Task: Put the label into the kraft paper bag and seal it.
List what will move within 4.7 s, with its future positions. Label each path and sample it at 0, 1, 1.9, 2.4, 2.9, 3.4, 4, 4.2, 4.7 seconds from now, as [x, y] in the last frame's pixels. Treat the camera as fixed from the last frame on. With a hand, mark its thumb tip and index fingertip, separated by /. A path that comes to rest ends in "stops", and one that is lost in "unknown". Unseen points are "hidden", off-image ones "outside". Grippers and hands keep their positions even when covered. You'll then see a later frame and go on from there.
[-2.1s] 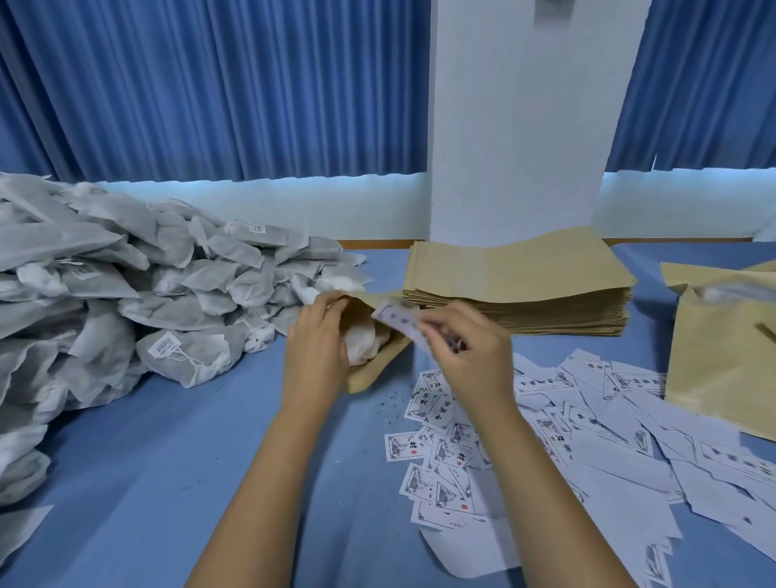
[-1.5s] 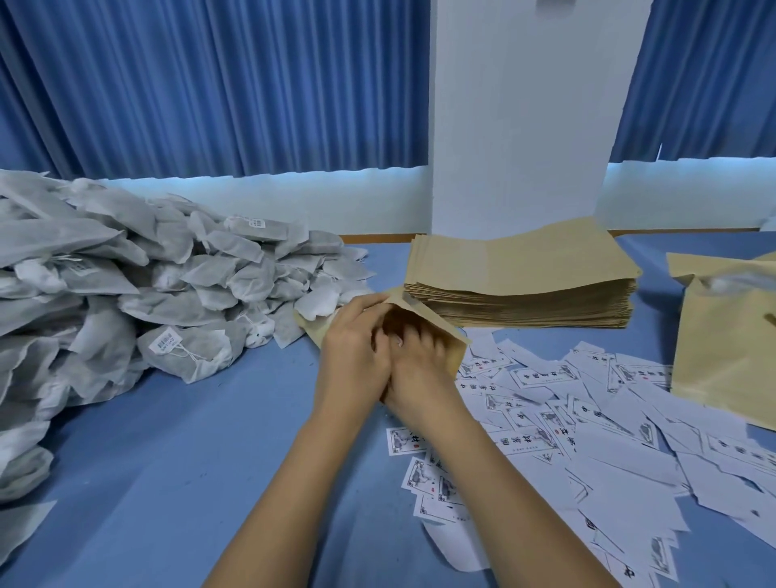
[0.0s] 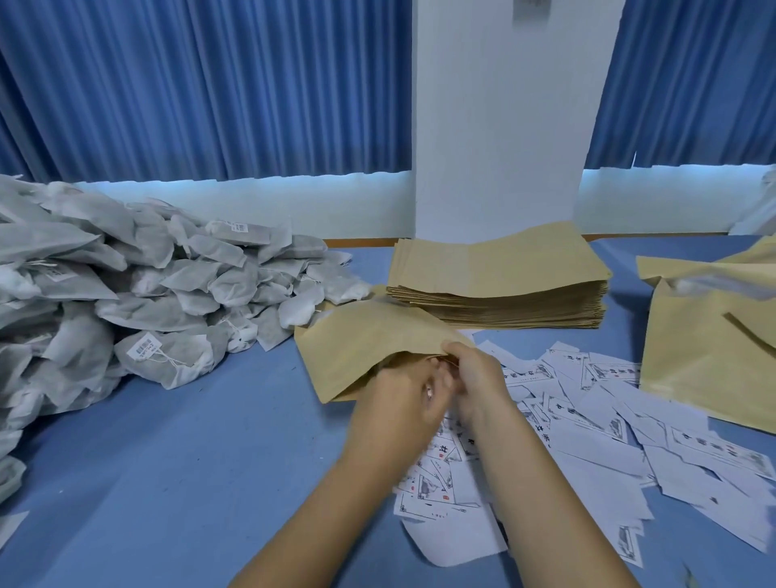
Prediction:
left hand: [439, 375]/[436, 397] [395, 343]/[388, 375] [381, 366]/[388, 389] [377, 362]/[381, 386] [371, 366]/[379, 387] [366, 363]/[374, 388] [328, 374]/[323, 391] [331, 370]/[327, 391] [346, 378]/[347, 401]
right hand: [439, 346]/[439, 347] [438, 356]/[438, 356] [394, 370]/[399, 359] [423, 350]/[427, 359] [395, 362]/[402, 358] [393, 364]/[402, 360] [380, 371]/[389, 369] [371, 365]/[379, 366] [340, 381]/[350, 382]

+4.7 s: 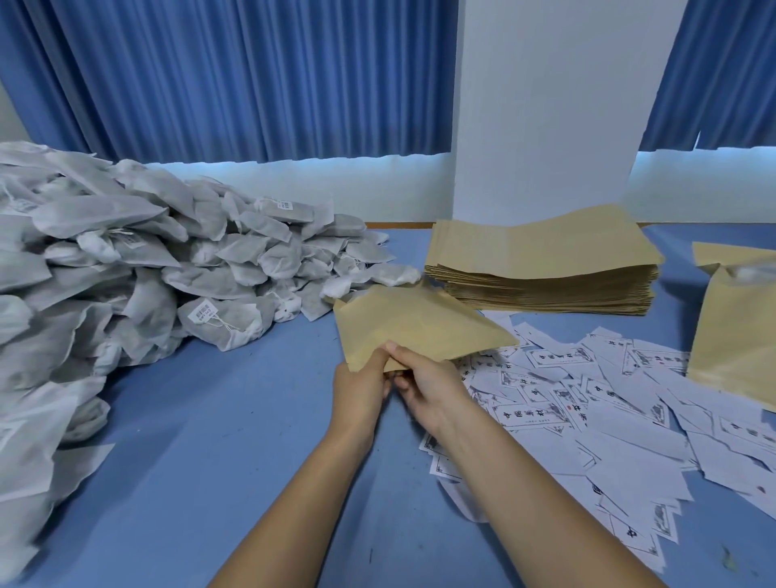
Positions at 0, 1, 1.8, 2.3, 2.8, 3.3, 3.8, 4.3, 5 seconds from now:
kraft paper bag: [412, 324] [391, 323] [381, 324] [382, 327] [389, 329] [390, 332] [396, 331] [363, 293] outside
filled kraft paper bag: [737, 325] [737, 325] [737, 325] [737, 325] [737, 325] [737, 325] [737, 325] [737, 325] [754, 301]
left hand: [387, 347]/[389, 367] [350, 341]/[346, 349] [372, 344]/[372, 359] [376, 346]/[380, 361] [385, 348]/[390, 366] [347, 350]/[357, 341] [354, 345]/[369, 336] [374, 288]/[362, 292] outside
right hand: [381, 350]/[391, 351] [431, 340]/[440, 337] [422, 341]/[433, 344] [410, 351]/[423, 343] [395, 353]/[396, 353] [377, 360]/[386, 354] [366, 355]/[372, 347] [453, 332]/[446, 335] outside

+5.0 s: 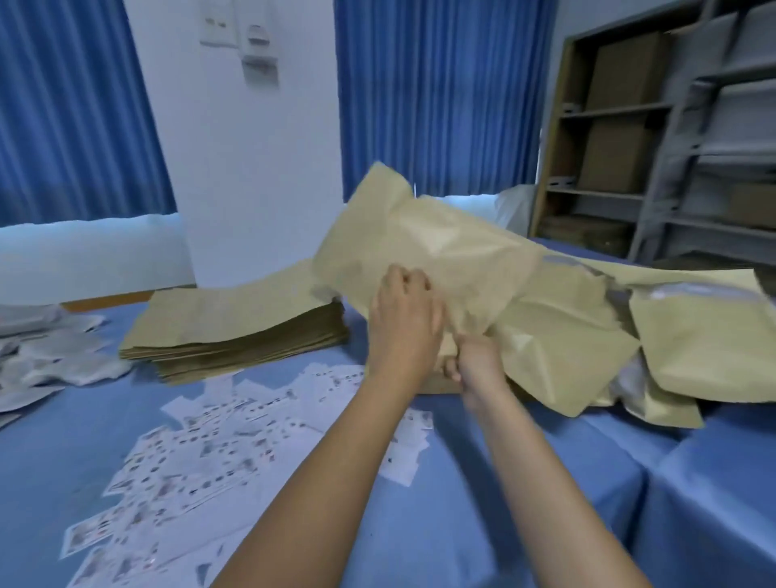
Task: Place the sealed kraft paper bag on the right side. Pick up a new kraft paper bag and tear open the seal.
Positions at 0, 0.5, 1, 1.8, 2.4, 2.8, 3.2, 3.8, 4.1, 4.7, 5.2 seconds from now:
kraft paper bag: [424, 255] [541, 313] [501, 285] [376, 322] stops
filled kraft paper bag: [386, 322] [403, 310] [395, 293] [379, 298] stops
kraft paper bag with window: [230, 310] [230, 310] [230, 310] [234, 309] [212, 305] [160, 362] [142, 364] [130, 369] [124, 372] [132, 376] [133, 365]
left hand: [434, 294]/[425, 288] [450, 353]/[445, 316] [426, 327]/[424, 299] [282, 321]/[277, 327] [196, 341]/[212, 327] [102, 424]/[121, 423] [180, 428]/[192, 402] [157, 443]/[165, 415] [155, 445]/[166, 414] [176, 430]/[162, 437] [145, 426]/[158, 390]
right hand: [457, 336]/[442, 336] [480, 353]/[491, 313] [485, 319]/[489, 287] [325, 377]/[328, 373] [305, 363]/[332, 386] [211, 390]/[211, 395] [183, 412]/[185, 424] [168, 419]/[169, 422] [172, 413]/[172, 421] [187, 427]/[170, 427] [180, 422]/[156, 416]

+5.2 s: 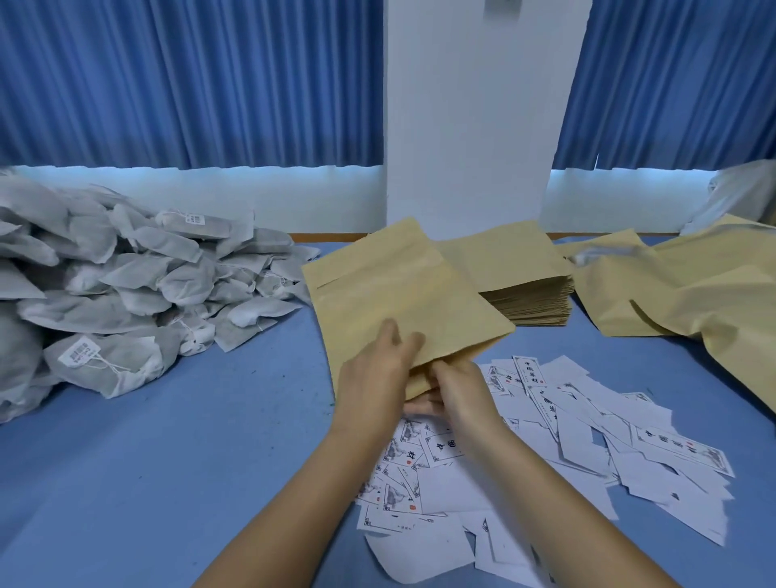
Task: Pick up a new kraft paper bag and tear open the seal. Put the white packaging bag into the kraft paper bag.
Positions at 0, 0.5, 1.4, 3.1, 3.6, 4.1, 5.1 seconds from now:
kraft paper bag with window: [398, 303] [352, 284] [348, 284] [375, 282] [385, 274] [327, 277] [378, 279]
bunch of white sachets: hidden hidden [150, 339] [170, 281] [322, 310] [348, 311] [375, 289]
white sachet with tag: [109, 361] [109, 361] [109, 361] [109, 361] [109, 361] [109, 361] [322, 381]
left hand: [401, 365]/[415, 334] [320, 298]/[346, 277] [160, 356]/[152, 346] [184, 287]/[123, 223] [329, 305]/[340, 272] [341, 279]/[320, 268] [319, 403]/[302, 353]
right hand: [428, 370]/[406, 357] [368, 345]/[358, 333] [347, 328]/[345, 330] [369, 318]/[354, 322] [361, 325]/[359, 312] [331, 338]/[324, 321] [379, 319]/[369, 321]

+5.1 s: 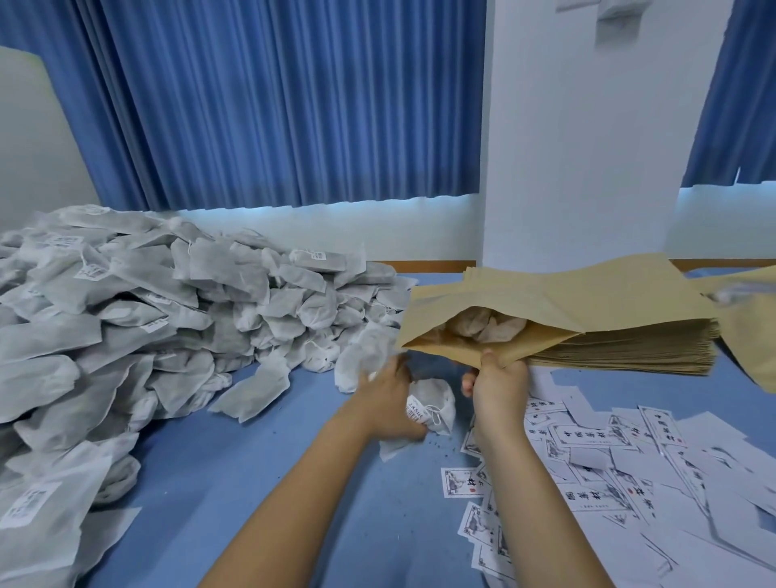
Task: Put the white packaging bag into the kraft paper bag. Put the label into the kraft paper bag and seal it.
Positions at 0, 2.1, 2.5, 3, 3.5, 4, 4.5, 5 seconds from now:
kraft paper bag with window: [487, 315] [392, 322] [433, 323] [431, 361] [424, 361] [425, 361] [433, 359] [424, 356]
printed white label: hidden hidden hidden hidden [509, 399] [445, 378] [453, 367] hidden
left hand: [425, 432]/[409, 381] [403, 335]/[395, 313] [400, 323]/[383, 300] [410, 375]/[414, 352] [405, 365]/[411, 345] [413, 366]/[420, 347] [411, 370]/[420, 351] [390, 371]/[403, 334]
right hand: [487, 354]/[478, 356] [414, 403]/[406, 383] [448, 395]/[444, 384] [516, 454]/[531, 435] [521, 358]/[515, 363] [462, 370]/[460, 361] [442, 414]/[424, 387] [461, 392]/[459, 416]

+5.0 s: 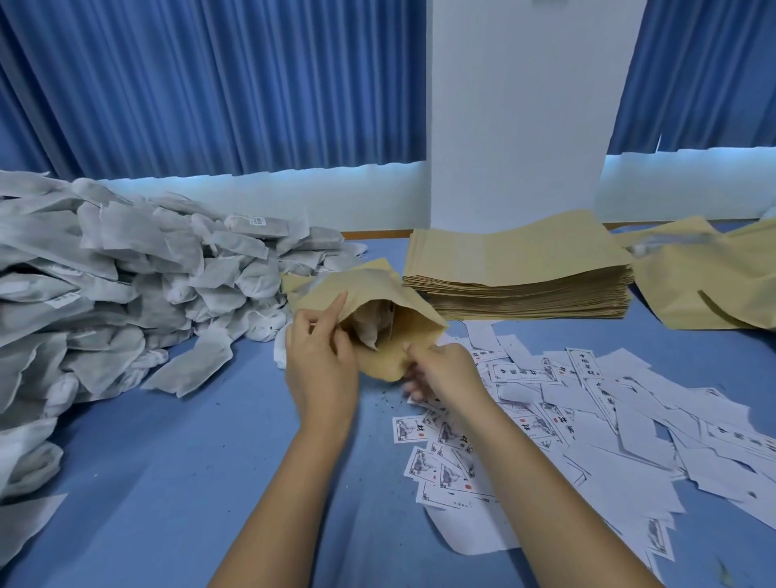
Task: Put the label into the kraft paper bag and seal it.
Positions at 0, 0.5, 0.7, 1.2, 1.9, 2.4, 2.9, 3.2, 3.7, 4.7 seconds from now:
kraft paper bag with window: [367, 313] [368, 321] [370, 321] [375, 328] [350, 318] [361, 313] [373, 322] [380, 330] [377, 333] [375, 334]
left hand: [333, 330]/[345, 292] [376, 350]/[380, 346] [393, 353]/[393, 341] [412, 343]/[442, 374] [328, 329]/[313, 322] [343, 325]/[321, 312] [353, 339]/[340, 330] [376, 356]/[402, 385] [386, 342]/[428, 382] [390, 362]/[391, 379]
right hand: [405, 347]/[404, 369] [436, 352]/[425, 344] [451, 327]/[433, 334] [438, 361]/[444, 353] [420, 319]/[422, 319] [431, 313]/[428, 309] [415, 327]/[423, 319] [429, 343]/[435, 345] [427, 368]/[431, 361] [402, 366]/[409, 359]

